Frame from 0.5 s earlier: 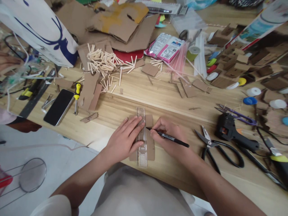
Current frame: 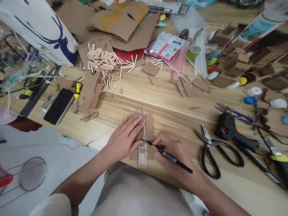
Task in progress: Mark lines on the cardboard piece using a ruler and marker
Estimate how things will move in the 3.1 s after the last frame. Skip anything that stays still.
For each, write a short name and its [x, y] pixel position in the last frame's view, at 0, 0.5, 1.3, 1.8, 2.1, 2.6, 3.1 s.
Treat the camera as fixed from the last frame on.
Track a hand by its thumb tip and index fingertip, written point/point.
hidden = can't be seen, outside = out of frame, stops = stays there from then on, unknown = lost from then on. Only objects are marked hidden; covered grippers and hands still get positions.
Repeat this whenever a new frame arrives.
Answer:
clear plastic ruler: [141, 136] [142, 136] [141, 135] [132, 133] [129, 126] [115, 109] [111, 115]
black marker pen: [170, 157] [179, 162] [196, 171] [197, 178] [182, 169] [177, 145] [180, 147]
left hand: [141, 139]/[145, 123] [141, 139]/[144, 124] [140, 139]/[145, 123] [131, 136]/[137, 123] [130, 140]/[136, 126] [115, 119]/[123, 106] [138, 130]/[141, 115]

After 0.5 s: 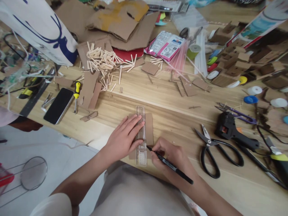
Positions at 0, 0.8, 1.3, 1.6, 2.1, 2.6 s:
clear plastic ruler: [141, 136] [141, 135] [132, 132] [129, 126] [114, 108] [111, 114]
black marker pen: [178, 161] [195, 170] [196, 178] [181, 168] [177, 144] [180, 146]
left hand: [141, 139]/[144, 123] [140, 138]/[144, 123] [130, 136]/[136, 123] [130, 139]/[135, 126] [114, 118]/[122, 105] [138, 130]/[141, 115]

